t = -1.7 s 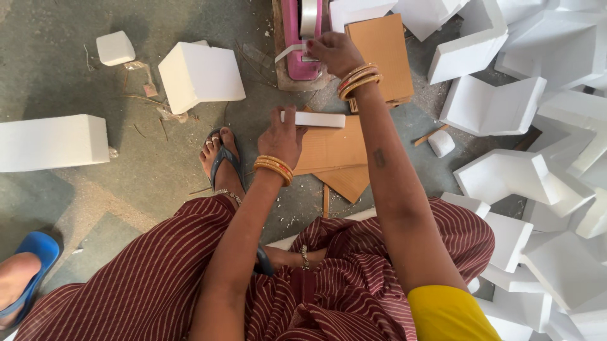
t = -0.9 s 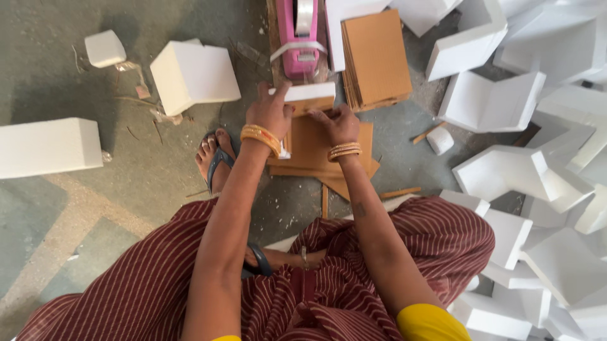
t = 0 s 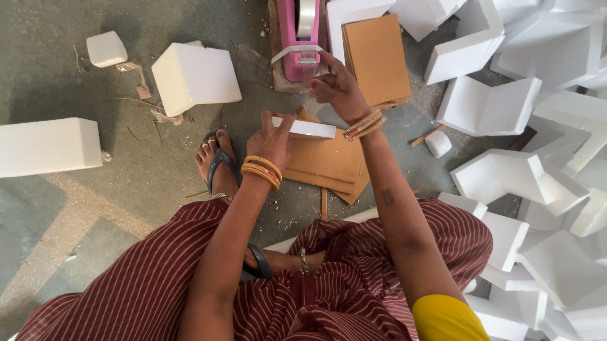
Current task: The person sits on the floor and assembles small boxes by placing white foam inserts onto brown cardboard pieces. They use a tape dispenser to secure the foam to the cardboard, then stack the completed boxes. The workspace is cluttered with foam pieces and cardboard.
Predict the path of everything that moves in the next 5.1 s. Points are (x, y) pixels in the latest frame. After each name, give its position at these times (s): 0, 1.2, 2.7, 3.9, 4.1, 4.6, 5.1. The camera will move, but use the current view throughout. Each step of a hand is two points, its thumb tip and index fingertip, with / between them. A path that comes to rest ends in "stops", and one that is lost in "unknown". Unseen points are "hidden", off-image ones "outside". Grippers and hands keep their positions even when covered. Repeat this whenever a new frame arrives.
foam corner with taped cardboard: (303, 127) (303, 150) (339, 154) hidden hidden hidden hidden
white foam corner piece: hidden hidden outside outside outside (594, 196) outside
left hand: (289, 140)/(292, 116) (288, 156)/(296, 142) (317, 164)/(333, 159) (285, 160)/(277, 136) (290, 160)/(282, 133) (293, 155)/(277, 124) (278, 133)/(257, 125)
right hand: (318, 88)/(324, 57) (309, 131)/(314, 99) (368, 131)/(353, 132) outside (543, 185)/(599, 176) (541, 202)/(585, 197) (557, 206)/(576, 190)

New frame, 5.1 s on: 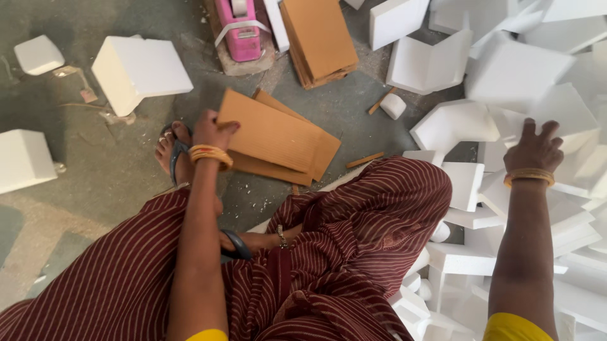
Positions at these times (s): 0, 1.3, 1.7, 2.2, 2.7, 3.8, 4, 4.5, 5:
white foam corner piece: (560, 118) outside (313, 109) (281, 127) (279, 127) (272, 120) (265, 120) stops
long brown cardboard sheet: (270, 131) (255, 135) (260, 129) (246, 127) hidden hidden hidden hidden hidden
left hand: (239, 126)/(219, 123) (224, 134)/(205, 130) (230, 131)/(213, 131) (237, 119)/(221, 123) (262, 130)/(245, 120) (255, 114)/(244, 95) (258, 116)/(250, 95) (258, 119)/(251, 97) (262, 119)/(251, 104)
right hand: (517, 147)/(531, 128) (391, 31)/(390, 17) (339, 122)/(355, 97) (279, 149)/(290, 133) (288, 135)/(297, 115) (287, 136)/(293, 133) (278, 142)/(292, 132) (270, 124)/(278, 101) (312, 63)/(343, 16)

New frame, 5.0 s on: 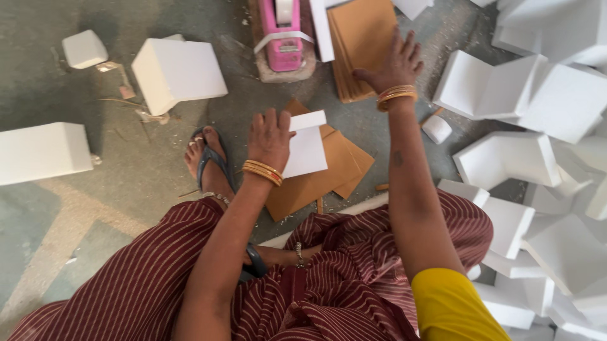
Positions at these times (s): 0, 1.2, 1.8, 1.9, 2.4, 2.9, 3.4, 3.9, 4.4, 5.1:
white foam corner piece: (303, 142) (279, 166) (302, 123) (304, 124) (306, 123) (298, 126) (295, 126) (295, 116) (296, 115) (303, 111)
short brown cardboard sheet: (365, 43) (307, 144) (298, 153) (300, 153) (297, 155) (298, 152) (299, 152) (294, 145) stops
left hand: (294, 134)/(285, 118) (294, 131)/(291, 113) (282, 135)/(284, 116) (283, 137)/(283, 118) (290, 140)/(286, 119) (286, 141)/(280, 116) (282, 141)/(270, 126) (279, 126)/(269, 106) (282, 126)/(275, 107) (280, 119)/(279, 104)
right hand: (354, 73)/(398, 25) (296, 192)/(310, 151) (289, 179)/(294, 141) (301, 161)/(308, 133) (300, 143)/(321, 107) (302, 134)/(309, 117) (300, 137)/(311, 116) (296, 128)/(309, 109) (331, 100)/(322, 85) (307, 141)/(307, 141)

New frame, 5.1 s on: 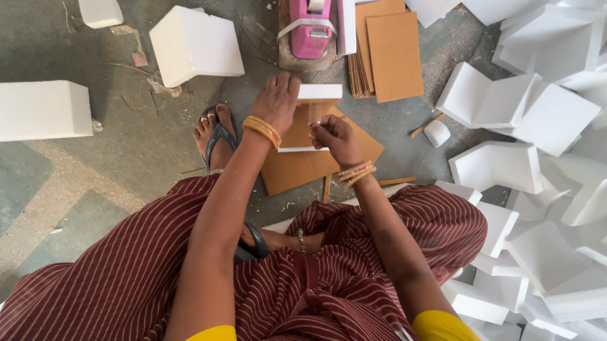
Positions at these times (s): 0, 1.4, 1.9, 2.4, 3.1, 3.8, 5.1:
white foam corner piece: (315, 95) (314, 99) (322, 125) (330, 116) (304, 95) (304, 104) (317, 88)
short brown cardboard sheet: (303, 126) (312, 127) (313, 147) (317, 142) (302, 110) (319, 135) (305, 124)
left hand: (290, 101)/(292, 85) (291, 103)/(298, 89) (300, 124)/(307, 107) (303, 115)/(313, 98) (280, 121)/(258, 114) (312, 121)/(312, 97) (298, 103)/(298, 82)
right hand: (315, 126)/(315, 126) (312, 60)/(332, 18) (319, 111)/(326, 86) (330, 127)/(346, 89) (328, 124)/(340, 110) (311, 112)/(307, 96) (312, 108)/(317, 109)

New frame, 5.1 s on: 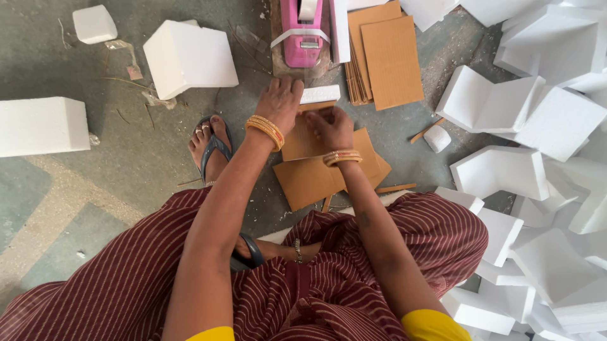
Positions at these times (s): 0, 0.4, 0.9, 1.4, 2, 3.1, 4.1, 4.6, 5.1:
white foam corner piece: (315, 97) (315, 103) (313, 104) (315, 116) (325, 144) (298, 113) (312, 82) (312, 87) (306, 86)
short brown cardboard sheet: (303, 133) (306, 137) (309, 133) (313, 143) (317, 165) hidden (308, 93) (307, 97) hidden
left hand: (296, 112)/(295, 91) (297, 113)/(297, 95) (295, 110)/(295, 99) (301, 118)/(300, 107) (306, 139)/(310, 127) (283, 119)/(275, 96) (295, 92)/(293, 66) (291, 97)/(289, 75) (291, 97)/(289, 76)
right hand: (310, 116)/(316, 117) (310, 118)/(324, 97) (309, 61)/(324, 24) (309, 75)/(322, 35) (323, 124)/(335, 90) (318, 116)/(321, 90) (312, 99)/(311, 103) (348, 88)/(351, 75) (307, 57)/(323, 15)

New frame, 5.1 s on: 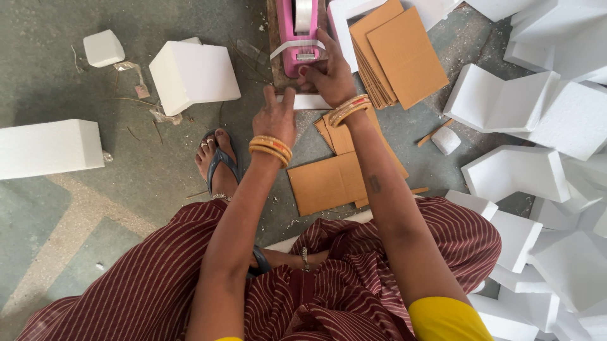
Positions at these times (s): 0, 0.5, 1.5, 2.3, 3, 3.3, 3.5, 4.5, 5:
white foam corner piece: (307, 102) (314, 126) (312, 142) (297, 124) (355, 204) hidden hidden hidden hidden
long brown cardboard sheet: hidden (297, 104) (304, 122) hidden hidden hidden hidden hidden hidden
short brown cardboard sheet: hidden hidden hidden (302, 132) (353, 207) hidden hidden hidden hidden
long brown cardboard sheet: (337, 181) (337, 181) (337, 181) (337, 181) (337, 181) (337, 181) (337, 181) (345, 181) (313, 136)
left hand: (293, 113)/(290, 93) (297, 126)/(306, 112) (291, 141)/(300, 126) (283, 135)/(277, 119) (285, 159)/(284, 147) (312, 182)/(303, 154) (315, 188)/(309, 157) (320, 185)/(311, 174) (289, 149)/(281, 138)
right hand: (307, 73)/(322, 32) (316, 108)/(339, 68) (306, 110)/(317, 93) (353, 157)/(351, 123) (390, 190)/(389, 166) outside outside outside unknown

